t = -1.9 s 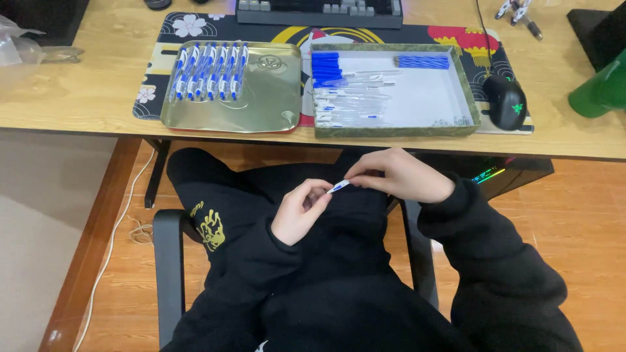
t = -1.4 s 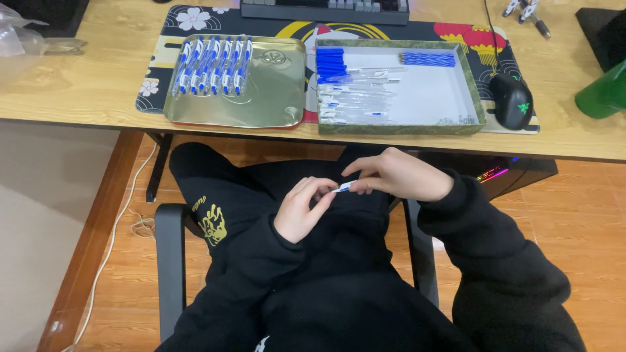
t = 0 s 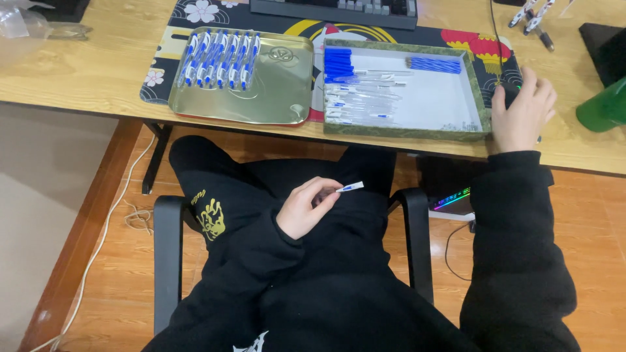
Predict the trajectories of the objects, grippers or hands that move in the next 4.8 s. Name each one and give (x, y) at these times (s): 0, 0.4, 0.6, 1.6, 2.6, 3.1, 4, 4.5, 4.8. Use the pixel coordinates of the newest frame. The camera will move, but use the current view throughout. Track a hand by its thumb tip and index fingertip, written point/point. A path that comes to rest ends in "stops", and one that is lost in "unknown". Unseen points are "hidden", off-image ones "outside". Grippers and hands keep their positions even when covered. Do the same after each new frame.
clear pen barrel with white and blue clip: (343, 189) (345, 192) (345, 192) (347, 194) (345, 194) (331, 180) (307, 188) (307, 187) (314, 188)
blue ink refill: hidden hidden hidden hidden (424, 92) (426, 77) (362, 167) (353, 173) (349, 177)
left hand: (337, 196)/(342, 188) (337, 197)/(342, 190) (338, 197)/(341, 189) (340, 198)/(344, 192) (339, 199)/(343, 192) (328, 191)/(335, 167) (322, 183)/(326, 178) (324, 184)/(326, 180) (328, 187)/(329, 178)
right hand: (502, 88)/(522, 72) (424, 96)/(430, 92) (425, 91)/(432, 85) (430, 87)/(432, 73) (430, 101)/(436, 99) (433, 79)/(427, 78) (360, 170)/(346, 174) (354, 169)/(344, 180) (345, 175)/(333, 181)

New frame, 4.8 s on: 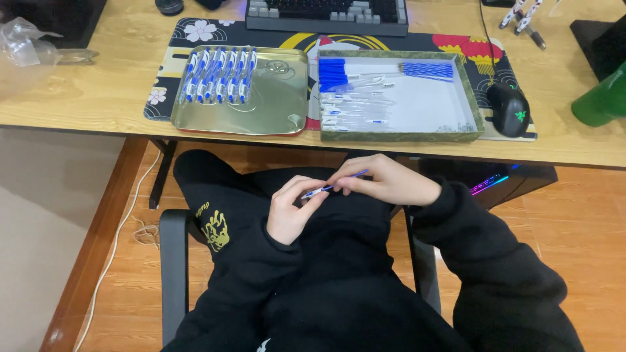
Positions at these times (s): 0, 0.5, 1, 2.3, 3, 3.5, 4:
right hand: (340, 180)/(328, 185) (390, 79)/(386, 84) (324, 71)/(329, 58) (328, 185)/(320, 174) (336, 177)/(324, 170) (331, 189)/(325, 182) (337, 180)/(327, 182)

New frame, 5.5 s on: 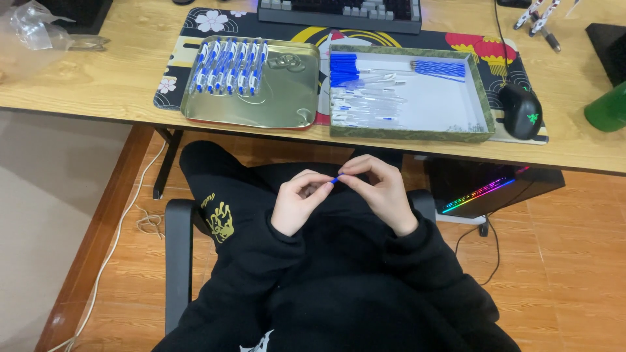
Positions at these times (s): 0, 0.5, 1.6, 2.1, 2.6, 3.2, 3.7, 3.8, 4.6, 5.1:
clear pen barrel with white and blue clip: (318, 187) (300, 186) (302, 186) (299, 186) (299, 184) (302, 189) (307, 191) (303, 189) (304, 185) (261, 91)
blue pen plunger: (335, 180) (295, 156) (274, 168) (265, 173) (270, 166) (273, 170) (286, 170) (277, 169) (275, 160) (259, 56)
left hand: (331, 185)/(333, 178) (297, 166)/(298, 163) (275, 161)/(287, 160) (264, 159)/(278, 173) (269, 158)/(282, 165) (267, 155)/(286, 165) (289, 159)/(291, 162) (274, 157)/(288, 163) (285, 156)/(289, 156) (262, 65)/(267, 59)
right hand: (340, 178)/(343, 174) (498, 93)/(484, 93) (507, 105)/(520, 87) stops

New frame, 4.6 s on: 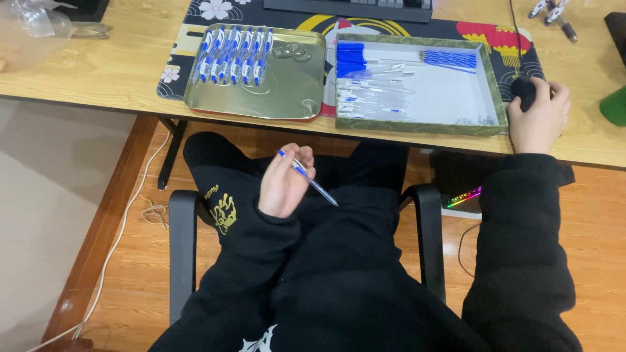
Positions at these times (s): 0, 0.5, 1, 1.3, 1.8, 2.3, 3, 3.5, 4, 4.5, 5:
clear pen barrel with white and blue clip: (310, 180) (268, 83) (295, 80) (284, 71) (285, 68) stops
blue pen plunger: (282, 154) (267, 47) hidden hidden hidden (284, 89) stops
left hand: (291, 150)/(295, 150) (269, 56)/(274, 50) (284, 87)/(289, 85) (279, 86)/(282, 86) (293, 75)/(285, 56) (315, 79)/(320, 61) (230, 113)/(229, 100) (205, 146)/(203, 132) (201, 162)/(198, 144) (274, 132)/(266, 94) (285, 128)/(276, 80)
right hand: (518, 100)/(531, 82) (519, 100)/(531, 82) (516, 100)/(534, 80) (552, 87)/(578, 72) unknown

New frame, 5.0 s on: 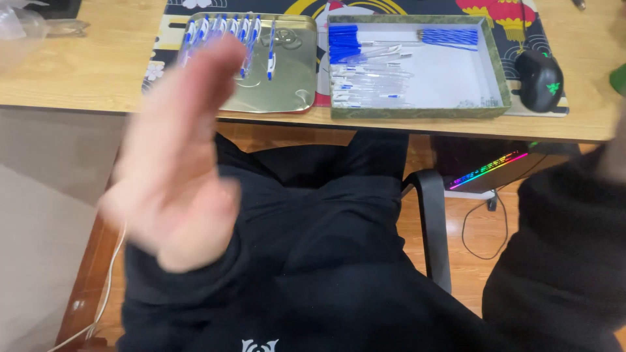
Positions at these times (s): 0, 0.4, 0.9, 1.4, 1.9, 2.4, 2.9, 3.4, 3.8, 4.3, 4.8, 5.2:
clear pen barrel with white and blue clip: hidden hidden hidden (365, 75) (311, 166) (305, 182) (297, 186) (298, 174) (307, 169) (307, 167) (327, 177) (326, 179)
small metal spring: hidden hidden hidden hidden hidden hidden hidden hidden hidden hidden (383, 138) (342, 174)
left hand: (265, 126)/(253, 72) (338, 100)/(343, 84) (362, 81)/(362, 67) (353, 73)/(355, 70) (289, 151)/(296, 157) (295, 155)/(300, 161) (301, 157)/(308, 162) (306, 157)/(315, 160) (313, 160)/(321, 161) (312, 159)/(320, 161) (331, 178)/(335, 169) (334, 182)/(335, 173)

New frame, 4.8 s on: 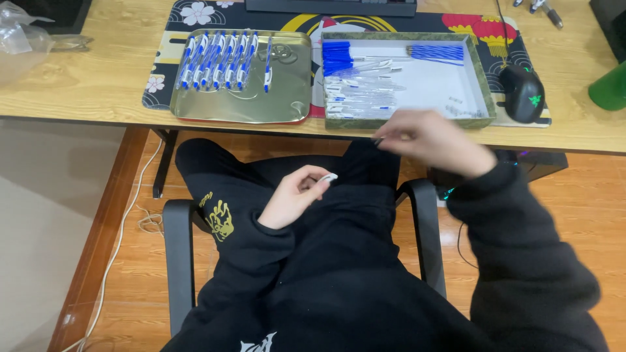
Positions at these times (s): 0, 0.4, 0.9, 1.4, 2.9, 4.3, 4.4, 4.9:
blue ink refill: hidden hidden hidden hidden (431, 69) (358, 156) stops
small metal spring: (377, 142) (337, 177) hidden hidden hidden hidden hidden hidden
right hand: (384, 142)/(378, 138) (341, 177)/(335, 178) (365, 151)/(357, 135) (500, 82)/(508, 70) (436, 66)/(445, 65) (360, 153)/(378, 119) (359, 154)/(379, 122) (368, 152)/(383, 132)

